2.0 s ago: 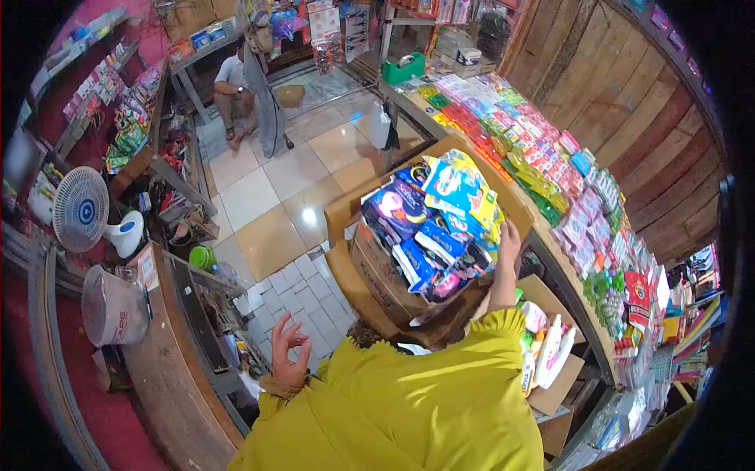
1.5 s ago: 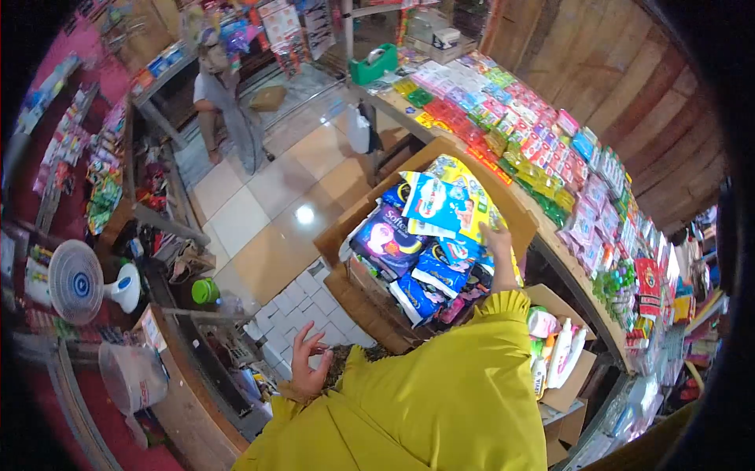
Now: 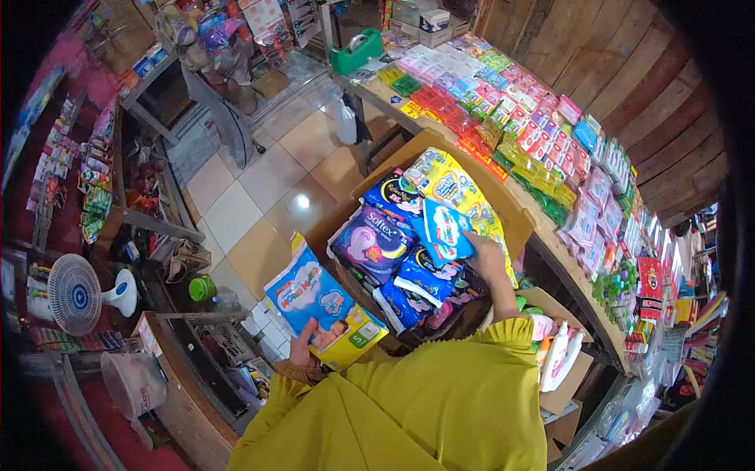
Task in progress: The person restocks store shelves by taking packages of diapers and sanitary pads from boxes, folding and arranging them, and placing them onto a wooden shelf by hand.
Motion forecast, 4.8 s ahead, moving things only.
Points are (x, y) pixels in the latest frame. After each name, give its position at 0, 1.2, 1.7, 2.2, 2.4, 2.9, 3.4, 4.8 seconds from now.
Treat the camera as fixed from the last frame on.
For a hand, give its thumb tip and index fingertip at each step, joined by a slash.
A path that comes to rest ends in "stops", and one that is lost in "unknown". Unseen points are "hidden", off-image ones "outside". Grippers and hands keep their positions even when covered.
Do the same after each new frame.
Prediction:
blue and yellow Moko Moko diaper packs: (321, 304) (324, 470) outside outside outside outside outside outside
blue and yellow Moko Moko diaper packs: (446, 231) (217, 318) (201, 377) stops
left hand: (311, 322)/(314, 316) outside outside outside outside outside outside outside
right hand: (471, 257)/(466, 231) (218, 325)/(218, 323) (221, 394)/(211, 395) outside outside outside outside outside

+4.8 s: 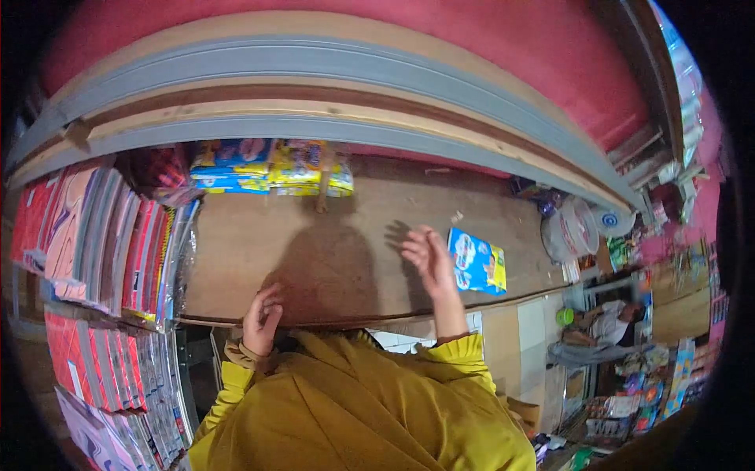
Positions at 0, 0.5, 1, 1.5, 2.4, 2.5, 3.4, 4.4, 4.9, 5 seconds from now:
blue and yellow Moko Moko diaper packs: (478, 263) (478, 265) (480, 264) (478, 276) (462, 274) (458, 275) (323, 283) (379, 165) (302, 154) (305, 154)
left hand: (279, 308)/(275, 289) (422, 340)/(421, 321) (455, 323)/(452, 307) (444, 291)/(446, 282) (433, 313)/(436, 307) (414, 322)/(417, 316) (262, 332)/(247, 304) (272, 313)/(246, 289) (279, 355)/(249, 343) (280, 357)/(252, 344)
right hand: (433, 235)/(420, 228) (476, 276)/(483, 262) (517, 259)/(515, 259) (524, 283)/(522, 283) (471, 293)/(469, 286) (482, 281)/(483, 274) (373, 287)/(382, 273) (400, 175)/(400, 167) (344, 158)/(342, 153) (354, 156)/(348, 155)

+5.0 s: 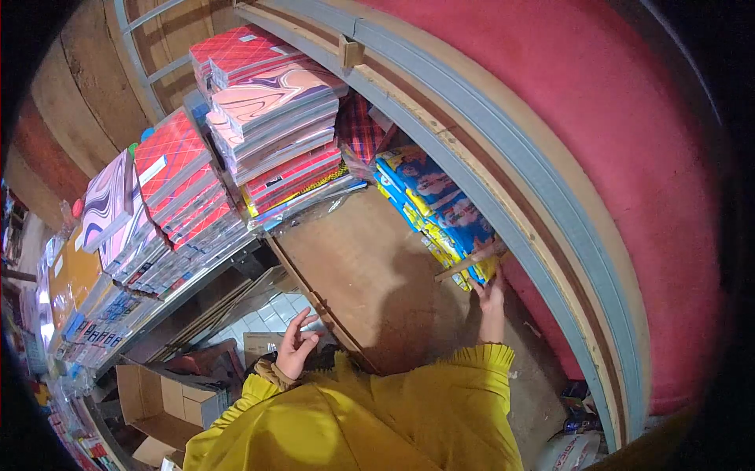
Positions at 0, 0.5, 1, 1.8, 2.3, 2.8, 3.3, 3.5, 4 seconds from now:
left hand: (316, 338)/(308, 310) (313, 351)/(325, 335) (290, 391)/(308, 383) (326, 444)/(342, 438) outside outside outside stops
right hand: (496, 267)/(492, 262) (497, 406)/(503, 402) outside outside outside outside outside outside outside

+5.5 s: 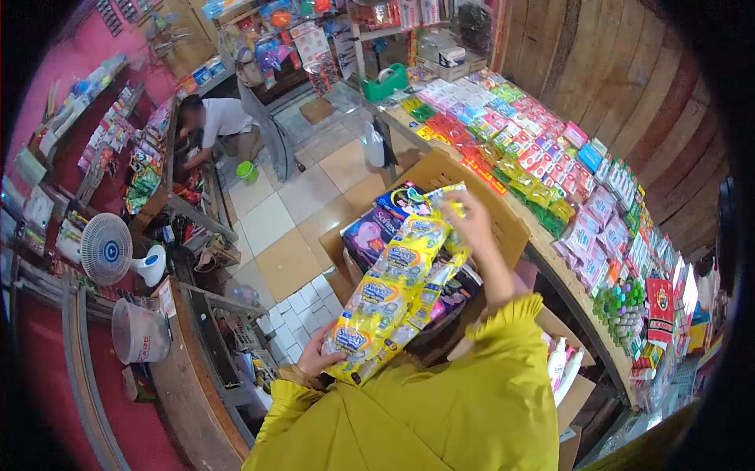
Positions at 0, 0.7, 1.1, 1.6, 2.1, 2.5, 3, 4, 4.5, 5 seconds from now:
yellow strip of Sweety diaper sachets: (395, 286) (395, 282) (393, 287) (368, 304) (203, 461) outside outside outside outside outside
left hand: (345, 357)/(335, 320) (353, 358)/(341, 323) (358, 366)/(344, 328) (303, 413)/(285, 387) outside outside outside outside outside outside
right hand: (442, 218)/(443, 208) (422, 219)/(438, 220) (414, 233)/(424, 222) (405, 193)/(412, 192) (155, 407)/(154, 404) (225, 469)/(226, 464) (216, 431)/(210, 426) outside/(192, 470) (211, 436)/(204, 427) (201, 420)/(197, 412)

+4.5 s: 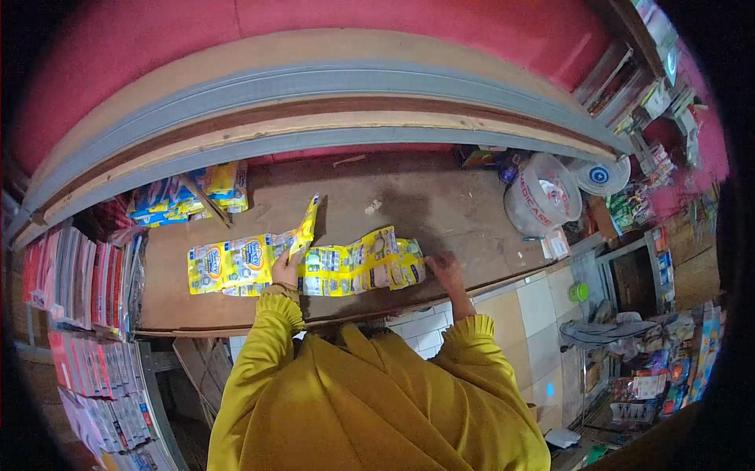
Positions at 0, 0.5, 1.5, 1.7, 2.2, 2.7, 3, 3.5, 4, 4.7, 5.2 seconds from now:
yellow strip of Sweety diaper sachets: (307, 261) (322, 263) (396, 261) (389, 263) (380, 265) (375, 266) (373, 268) (401, 267) (384, 273) (404, 259) (403, 265)
left hand: (298, 253)/(295, 245) (297, 252)/(297, 245) (326, 305)/(327, 295) (301, 297)/(294, 280) (253, 279)/(241, 270) (239, 285)/(223, 273) (242, 298)/(226, 286) (276, 292)/(257, 282) (327, 292)/(307, 282) (443, 271)/(447, 261) (369, 293)/(373, 273)
right hand: (427, 260)/(437, 252) (450, 256)/(459, 253) (467, 247)/(472, 241) (471, 253)/(471, 249) (479, 255)/(470, 253) (470, 260)/(480, 256) (465, 261)/(474, 253) (482, 234)/(503, 211) (390, 306)/(376, 286) (450, 296)/(449, 284) (437, 275)/(434, 256)

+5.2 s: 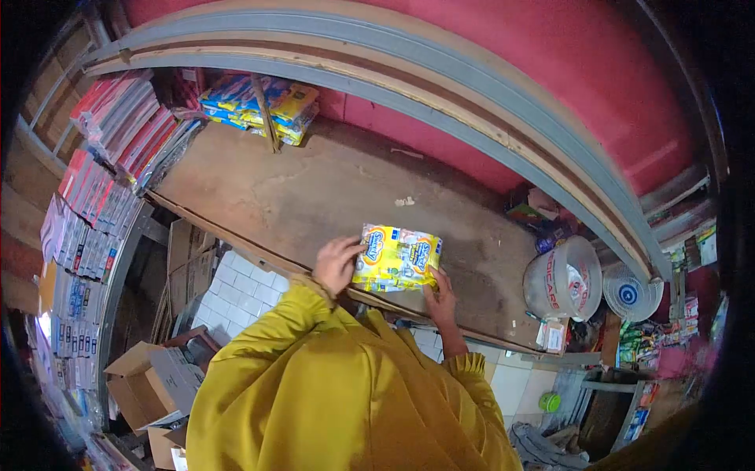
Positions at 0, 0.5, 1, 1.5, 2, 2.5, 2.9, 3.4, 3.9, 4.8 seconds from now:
yellow strip of Sweety diaper sachets: (398, 258) (409, 259) (412, 265) (394, 271) (406, 274) (338, 262) (230, 177) (214, 82) (210, 82) (191, 81)
left hand: (352, 262)/(366, 246) (361, 268)/(393, 259) (381, 262)/(401, 242) (368, 270)/(382, 231) (380, 283)/(396, 255) (334, 255)/(348, 219) (166, 187)/(161, 171) (135, 225)/(126, 214) (140, 207)/(134, 196) (149, 207)/(147, 197)
right hand: (424, 288)/(431, 270) (439, 284)/(441, 276) (426, 296)/(442, 266) (415, 287)/(426, 252) (408, 296)/(430, 259) (371, 272)/(378, 254) (265, 183)/(269, 181) (239, 66)/(240, 72) (231, 74)/(245, 60) (196, 125)/(195, 93)

